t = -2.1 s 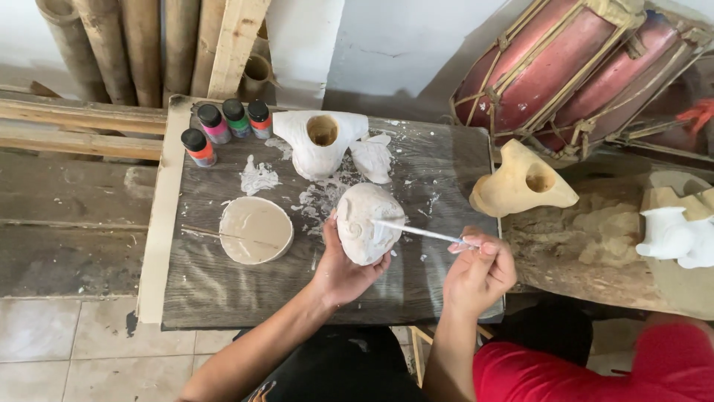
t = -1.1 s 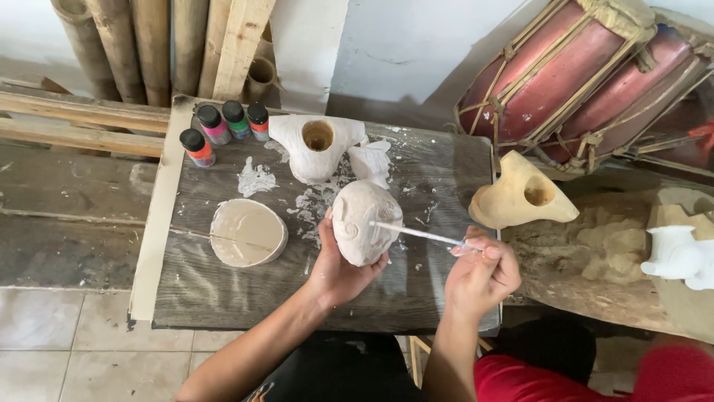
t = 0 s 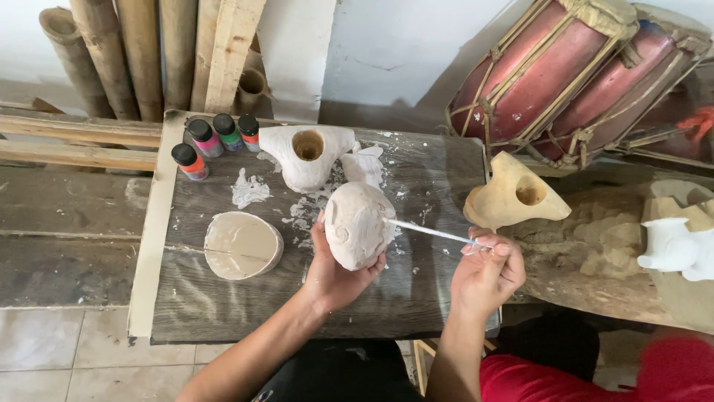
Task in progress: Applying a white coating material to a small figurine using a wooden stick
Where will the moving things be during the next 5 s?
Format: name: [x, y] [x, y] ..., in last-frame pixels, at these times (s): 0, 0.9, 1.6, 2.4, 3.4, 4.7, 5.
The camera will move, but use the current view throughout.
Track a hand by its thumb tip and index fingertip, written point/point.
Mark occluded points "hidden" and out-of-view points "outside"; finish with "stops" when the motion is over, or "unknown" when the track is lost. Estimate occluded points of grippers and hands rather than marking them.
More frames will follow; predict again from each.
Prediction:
white-coated figurine head: [358, 226] [361, 224] [352, 222] [370, 235] [375, 228] [345, 255] [345, 254]
thin white-coated applicator stick: [435, 232] [440, 235] [457, 247] [467, 243] [447, 230] [387, 260] [389, 261]
left hand: [322, 210]/[368, 215] [322, 213]/[365, 216] [365, 236]/[308, 209] [387, 256]/[308, 218] [342, 225]/[366, 241] [347, 291]/[307, 245] [353, 286]/[322, 244]
right hand: [504, 246]/[491, 250] [510, 250]/[490, 251] [516, 261]/[495, 263] [529, 249]/[508, 254] [510, 229]/[495, 233] [432, 250]/[420, 255] [440, 253]/[424, 257]

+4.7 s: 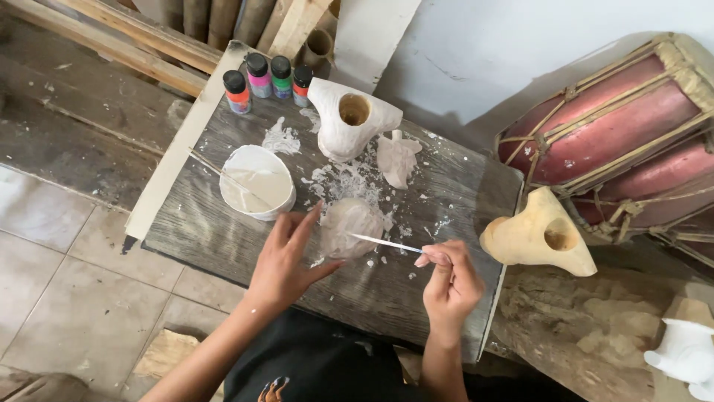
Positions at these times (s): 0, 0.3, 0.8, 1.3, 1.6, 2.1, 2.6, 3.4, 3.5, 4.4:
white-coated figurine head: [351, 228] [352, 226] [363, 223] [373, 220] [371, 221] [346, 212] [349, 215] stops
thin white-coated applicator stick: [393, 243] [394, 246] [270, 177] [296, 187] [311, 193] [334, 201] [394, 246] [397, 248] [399, 235] [398, 255]
left hand: [341, 263]/[319, 204] [349, 260]/[334, 207] [358, 253]/[342, 208] [352, 253]/[342, 239] [349, 248]/[337, 221] [349, 245]/[339, 188] [346, 250]/[338, 191] stops
right hand: [442, 250]/[427, 251] [449, 256]/[430, 255] [285, 176]/[272, 169] [261, 173]/[261, 180] [261, 175]/[263, 186] [388, 205]/[378, 203] [447, 269]/[433, 270] [450, 267]/[435, 266] [451, 258]/[437, 256] [449, 270]/[435, 270]

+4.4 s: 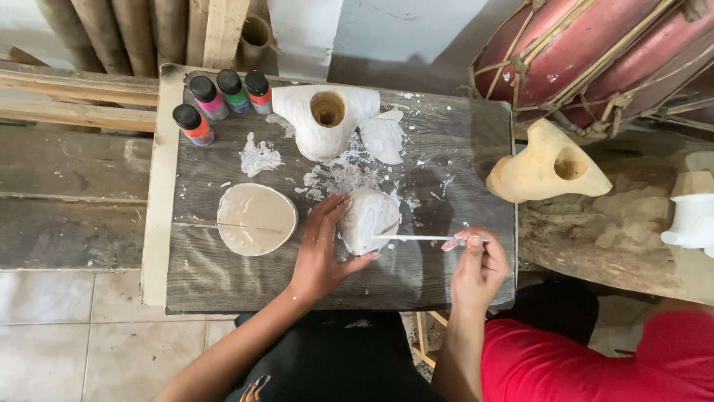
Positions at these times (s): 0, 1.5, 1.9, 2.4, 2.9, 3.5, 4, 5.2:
thin white-coated applicator stick: [424, 238] [436, 219] [432, 206] [433, 207] [430, 209] [427, 215] [422, 217] [418, 224]
right hand: [478, 237]/[464, 240] [490, 213]/[477, 217] [487, 208]/[475, 211] [486, 206]/[472, 212] [480, 206]/[468, 210] [479, 207]/[466, 213] [473, 210]/[458, 215] [472, 215]/[454, 218]

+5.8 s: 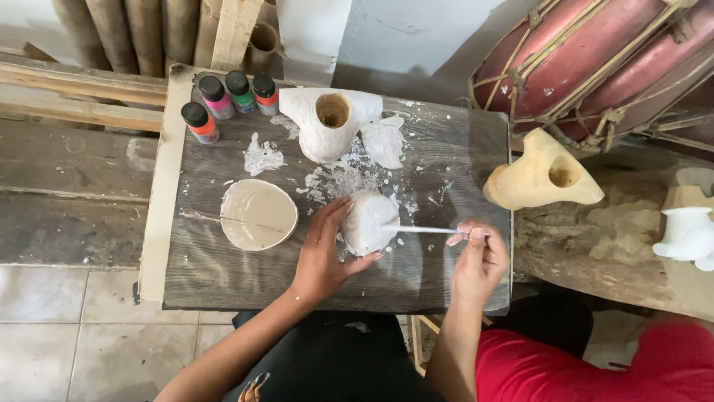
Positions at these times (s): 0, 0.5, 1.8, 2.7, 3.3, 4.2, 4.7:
thin white-coated applicator stick: [430, 230] [436, 237] [420, 240] [434, 231] [437, 221] [445, 200] [448, 199]
left hand: [379, 253]/[350, 206] [377, 253]/[348, 205] [383, 244]/[352, 199] [388, 235]/[359, 193] [384, 245]/[351, 187] [384, 244]/[344, 190] [381, 244]/[344, 191]
right hand: [481, 229]/[466, 232] [488, 241]/[476, 243] [477, 239]/[461, 240] [494, 238]/[474, 237] [491, 222]/[475, 225] [497, 201]/[484, 208] [500, 203]/[486, 206]

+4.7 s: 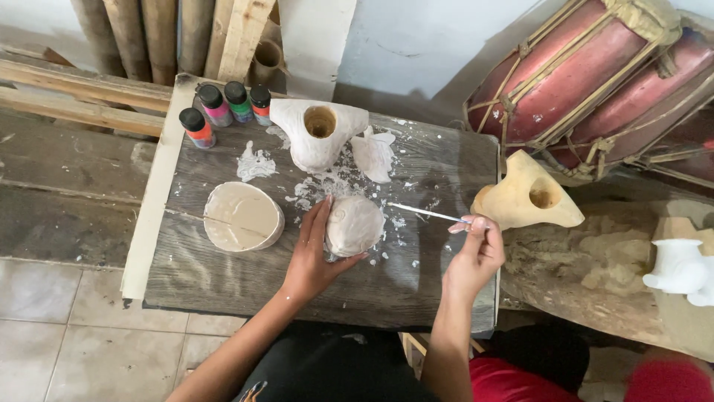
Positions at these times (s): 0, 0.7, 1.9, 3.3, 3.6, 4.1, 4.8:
white-coated figurine head: [354, 226] [358, 225] [359, 227] [368, 240] [367, 231] [349, 231] [354, 235]
thin white-coated applicator stick: [431, 213] [399, 230] [436, 214] [452, 239] [451, 238] [443, 231] [444, 241]
left hand: [363, 254]/[328, 199] [368, 253]/[334, 200] [368, 253]/[328, 197] [370, 236]/[315, 193] [370, 223]/[310, 183] [359, 249]/[287, 202] [372, 270]/[290, 226]
right hand: [481, 220]/[467, 222] [452, 217]/[437, 223] [492, 219]/[480, 223] [508, 244]/[493, 244] [505, 242]/[490, 242] [500, 232]/[484, 232] [499, 232]/[485, 235]

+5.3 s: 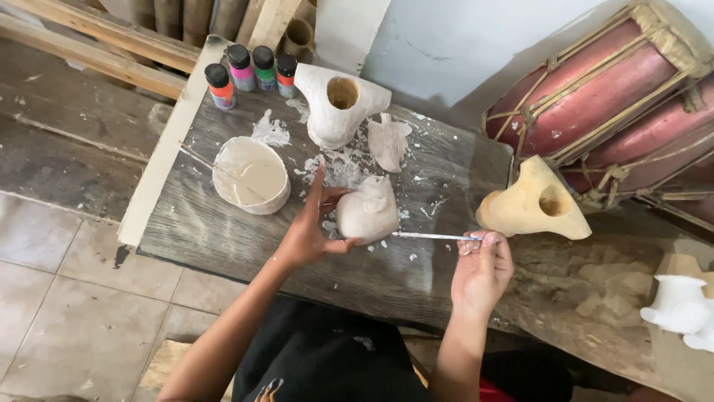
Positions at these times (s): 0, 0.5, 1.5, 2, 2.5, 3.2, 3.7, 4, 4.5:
white-coated figurine head: [367, 211] [364, 210] [384, 212] [347, 189] [358, 204] [365, 209] stops
thin white-coated applicator stick: [435, 236] [416, 235] [224, 147] [227, 157] [335, 222] [399, 253] [410, 244] [427, 223] [423, 239]
left hand: [356, 245]/[315, 166] [351, 243]/[319, 168] [332, 251]/[335, 223] [285, 163]/[273, 175] [338, 250]/[327, 173] [345, 248]/[334, 182] [345, 245]/[336, 182] stops
right hand: [494, 236]/[482, 239] [471, 241]/[457, 243] [251, 154]/[251, 152] [262, 154]/[264, 158] [389, 252]/[372, 245] [451, 274]/[429, 271] [463, 267]/[446, 265] [477, 245]/[461, 243] [474, 265]/[458, 262]

